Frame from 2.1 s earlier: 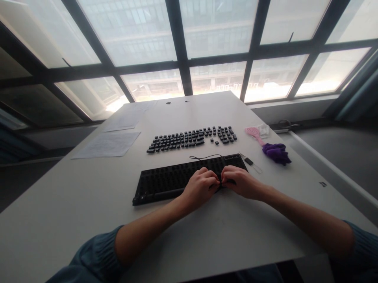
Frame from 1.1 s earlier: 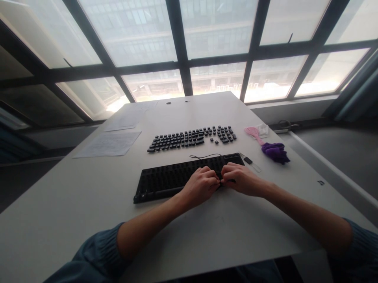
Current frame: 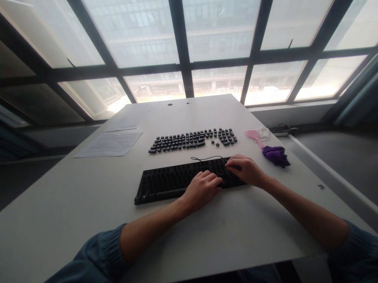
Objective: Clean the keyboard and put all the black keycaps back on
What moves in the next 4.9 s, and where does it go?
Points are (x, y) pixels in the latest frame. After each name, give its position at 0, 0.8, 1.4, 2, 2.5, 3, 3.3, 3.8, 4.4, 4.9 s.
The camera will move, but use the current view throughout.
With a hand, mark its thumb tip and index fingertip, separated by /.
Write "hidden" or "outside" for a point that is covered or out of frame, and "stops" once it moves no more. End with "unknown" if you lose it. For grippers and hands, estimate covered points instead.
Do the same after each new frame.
black keycap: (217, 145) (217, 143) (228, 179) (228, 180) (228, 182) hidden hidden hidden hidden hidden
wide black keycap: (226, 143) (226, 143) (226, 143) (226, 143) (226, 143) (226, 143) (226, 143) (226, 143) (229, 142) (238, 174)
black keycap: (232, 141) (232, 141) (232, 141) (232, 141) (232, 141) (232, 141) (232, 141) (233, 141) (233, 141) (246, 172)
left hand: (222, 189)/(221, 183) (219, 184)/(218, 185) (221, 185)/(219, 183) (222, 187)/(220, 184) (222, 187)/(221, 184) (222, 188)/(220, 184) (217, 169)/(217, 166) (224, 142)/(224, 141) (226, 144)/(228, 144) (235, 176)/(237, 174)
right hand: (228, 167)/(226, 168) (219, 146)/(218, 147) (229, 182)/(231, 185) (230, 182)/(232, 188) (229, 185)/(232, 188) (238, 166)/(235, 166) (243, 154)/(241, 154) (234, 141)/(232, 142) (235, 143)/(233, 144) (246, 174)/(246, 175)

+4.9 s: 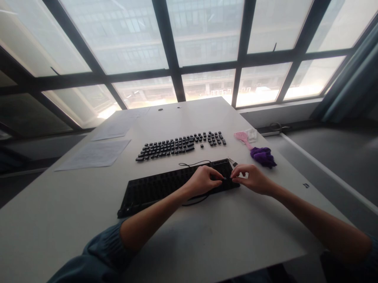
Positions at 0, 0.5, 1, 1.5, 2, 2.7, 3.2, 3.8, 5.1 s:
left hand: (222, 182)/(224, 180) (223, 185)/(228, 183) (224, 185)/(228, 183) (224, 187)/(228, 188) (224, 187)/(228, 188) (226, 187)/(227, 189) (227, 186)/(224, 191) (226, 185)/(226, 186) (226, 192)/(230, 188)
right hand: (233, 179)/(233, 180) (233, 180)/(233, 181) (233, 181)/(233, 181) (233, 180)/(233, 181) (233, 183)/(233, 184) (233, 185)/(236, 190) (234, 186)/(236, 190) (234, 176)/(234, 177) (237, 179)/(238, 176)

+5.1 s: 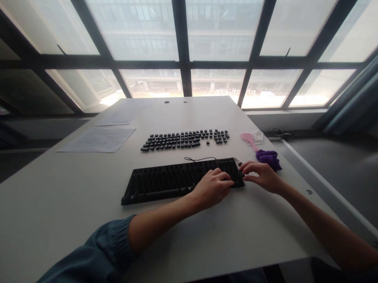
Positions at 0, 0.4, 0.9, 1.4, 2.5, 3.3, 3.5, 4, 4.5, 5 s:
black keycap: hidden hidden hidden (143, 151) (143, 151) (143, 151) (141, 154) (136, 157) (125, 191) (124, 194)
black keycap: hidden hidden hidden hidden hidden (150, 151) (149, 151) (143, 164) (140, 188) (141, 189)
left hand: (231, 189)/(235, 186) (230, 189)/(234, 187) (230, 189)/(234, 187) (230, 189)/(234, 187) (158, 144)/(162, 142) (141, 153)/(142, 150) (142, 154)/(143, 152) (136, 160)/(140, 156) (125, 195)/(131, 191) (125, 197)/(132, 192)
right hand: (243, 178)/(244, 175) (243, 182)/(243, 179) (241, 182)/(238, 178) (242, 185)/(237, 182) (195, 155)/(192, 154) (151, 151)/(151, 151) (150, 151)/(150, 152) (145, 164)/(144, 165) (143, 190)/(141, 190) (144, 191)/(142, 191)

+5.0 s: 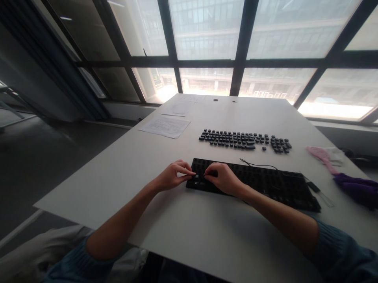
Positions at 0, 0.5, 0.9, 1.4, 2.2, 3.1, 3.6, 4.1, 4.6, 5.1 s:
black keycap: hidden hidden hidden hidden hidden hidden (212, 144) (206, 144) (197, 176) (192, 175)
black keycap: hidden hidden hidden hidden hidden hidden (215, 144) (214, 146) (215, 163) (210, 172)
left hand: (192, 177)/(197, 176) (192, 178)/(197, 178) (196, 176)/(196, 176) (197, 176)/(196, 177) (197, 176)/(195, 176) (199, 153)/(198, 152) (213, 144)/(212, 143) (207, 146)/(207, 144) (196, 178)/(198, 177) (186, 175)/(194, 176)
right hand: (206, 177)/(205, 177) (206, 178)/(205, 178) (204, 178)/(203, 178) (202, 179)/(201, 180) (201, 181)/(203, 186) (217, 153)/(215, 153) (215, 144)/(215, 144) (215, 147)/(213, 146) (217, 164)/(215, 164) (214, 175)/(207, 171)

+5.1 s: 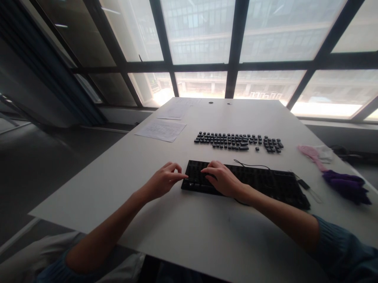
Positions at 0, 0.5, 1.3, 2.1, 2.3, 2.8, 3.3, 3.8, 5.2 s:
black keycap: (187, 178) (199, 177) (202, 179) (202, 180) (202, 180) (202, 181) (202, 182) (202, 178) hidden
black keycap: (204, 174) (206, 177) (206, 179) (206, 180) (205, 180) (205, 181) (206, 183) (206, 180) hidden
left hand: (180, 177)/(189, 178) (197, 179)/(201, 174) (201, 180)/(204, 180) (202, 182)/(204, 183) (202, 182)/(204, 183) (202, 183)/(204, 184) (202, 185)/(203, 187) (202, 179)/(205, 180) (212, 146)/(212, 146)
right hand: (208, 176)/(201, 173) (209, 179)/(204, 178) (209, 182)/(207, 181) (208, 183)/(205, 183) (207, 183)/(205, 183) (206, 184)/(206, 187) (206, 184)/(208, 188) (207, 182)/(207, 186) (217, 146)/(216, 147)

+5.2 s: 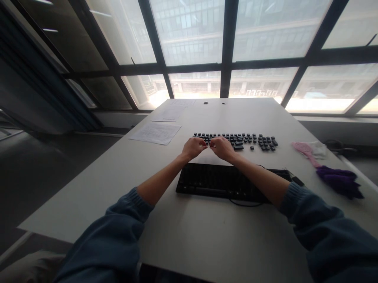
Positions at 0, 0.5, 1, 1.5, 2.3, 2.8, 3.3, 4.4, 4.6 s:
black keycap: (207, 146) (204, 179) (206, 183) (207, 184) (207, 185) (206, 186) hidden hidden hidden
black keycap: (211, 146) (210, 180) (210, 183) (210, 185) (210, 186) (211, 186) hidden hidden hidden
black keycap: hidden (216, 148) (216, 148) (216, 148) (216, 148) (216, 148) (216, 148) (214, 147) (215, 163)
black keycap: hidden (221, 148) (221, 148) (221, 148) (221, 148) (221, 148) (221, 148) (220, 146) (222, 162)
left hand: (207, 147)/(207, 147) (203, 179)/(204, 178) (206, 184)/(207, 184) (206, 185)/(206, 188) (207, 187)/(206, 189) (206, 187)/(206, 190) (200, 162)/(201, 162) (213, 148)/(214, 148) (214, 164)/(215, 163)
right hand: (212, 147)/(211, 148) (211, 181)/(210, 181) (211, 186)/(210, 186) (211, 186)/(212, 190) (210, 187)/(211, 191) (211, 188)/(213, 191) (224, 161)/(223, 163) (222, 146)/(220, 148) (222, 162)/(222, 163)

